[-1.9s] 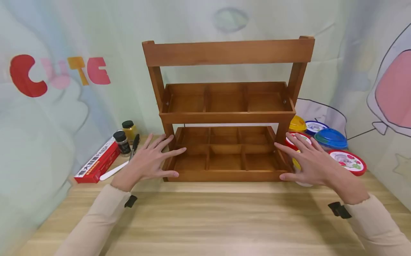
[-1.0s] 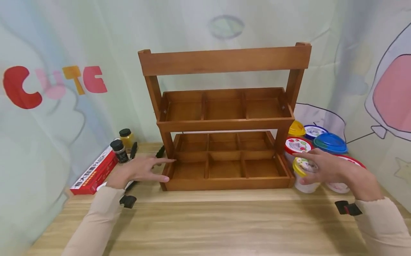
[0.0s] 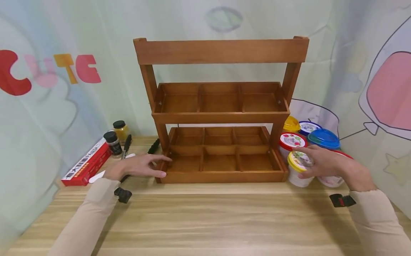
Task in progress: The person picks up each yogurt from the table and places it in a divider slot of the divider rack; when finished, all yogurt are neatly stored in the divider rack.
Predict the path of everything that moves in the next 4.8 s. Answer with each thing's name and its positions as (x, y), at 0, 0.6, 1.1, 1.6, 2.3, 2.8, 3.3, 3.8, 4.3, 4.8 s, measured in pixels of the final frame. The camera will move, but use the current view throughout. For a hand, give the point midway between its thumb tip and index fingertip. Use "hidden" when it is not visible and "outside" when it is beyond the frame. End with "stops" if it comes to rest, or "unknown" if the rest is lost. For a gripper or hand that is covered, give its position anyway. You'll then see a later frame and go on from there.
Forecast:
yogurt cup with flat yellow lid: (301, 169) (301, 169) (300, 166) (299, 164) (294, 157) (267, 149) (240, 144) (219, 145) (204, 145) (187, 150)
right hand: (286, 163) (287, 162) (283, 160) (282, 157) (277, 151) (251, 145) (226, 139) (207, 140) (191, 145) (176, 153)

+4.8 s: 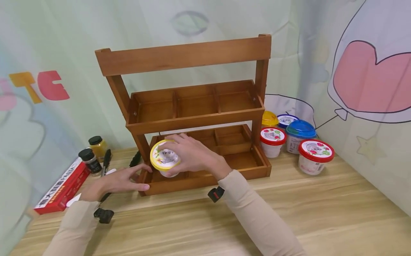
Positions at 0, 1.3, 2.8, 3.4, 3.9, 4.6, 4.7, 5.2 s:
right hand: (155, 162) (157, 167) (175, 168) (203, 155) (235, 149) (280, 137) (283, 138) (294, 145)

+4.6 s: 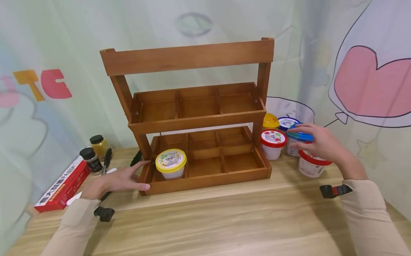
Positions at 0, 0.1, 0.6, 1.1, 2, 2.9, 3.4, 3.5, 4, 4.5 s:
yogurt cup with red lid: (313, 161) (313, 161) (313, 161) (313, 160) (313, 161) (305, 160) (293, 153) (291, 153) (275, 149) (255, 147)
right hand: (281, 139) (284, 140) (295, 147) (295, 152) (296, 155) (289, 155) (281, 153) (279, 152) (265, 151) (245, 150)

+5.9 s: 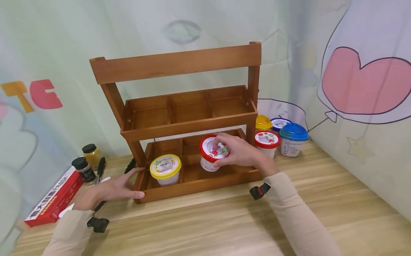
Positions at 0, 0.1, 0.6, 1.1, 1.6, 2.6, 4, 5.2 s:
yogurt cup with red lid: (213, 153) (212, 154) (207, 160) stops
right hand: (206, 156) (204, 156) (196, 162) (194, 167) (194, 165) (202, 162) (245, 146) (251, 146)

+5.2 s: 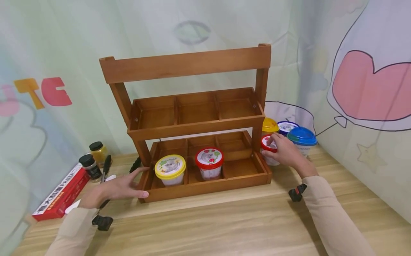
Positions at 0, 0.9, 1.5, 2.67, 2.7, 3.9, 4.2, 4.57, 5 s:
yogurt cup with red lid: (271, 149) (271, 150) (271, 151) (274, 148) (274, 148) (249, 151) (244, 156) stops
right hand: (256, 148) (257, 147) (259, 148) (261, 146) (261, 146) (239, 151) (233, 156) stops

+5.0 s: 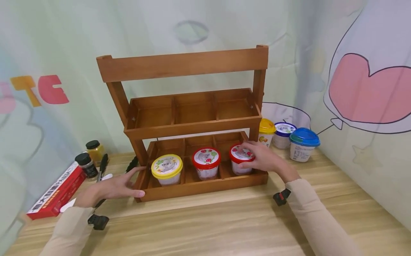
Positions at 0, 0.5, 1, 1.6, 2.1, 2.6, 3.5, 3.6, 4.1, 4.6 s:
yogurt cup with blue domed lid: (302, 145) (302, 145) (302, 145) (301, 145) (299, 145) (300, 146) (298, 145) (298, 144) (296, 140) (291, 130)
right hand: (230, 157) (241, 155) (255, 144) (282, 134) (284, 132) (286, 133) (283, 138) (283, 137) (279, 133) (274, 128)

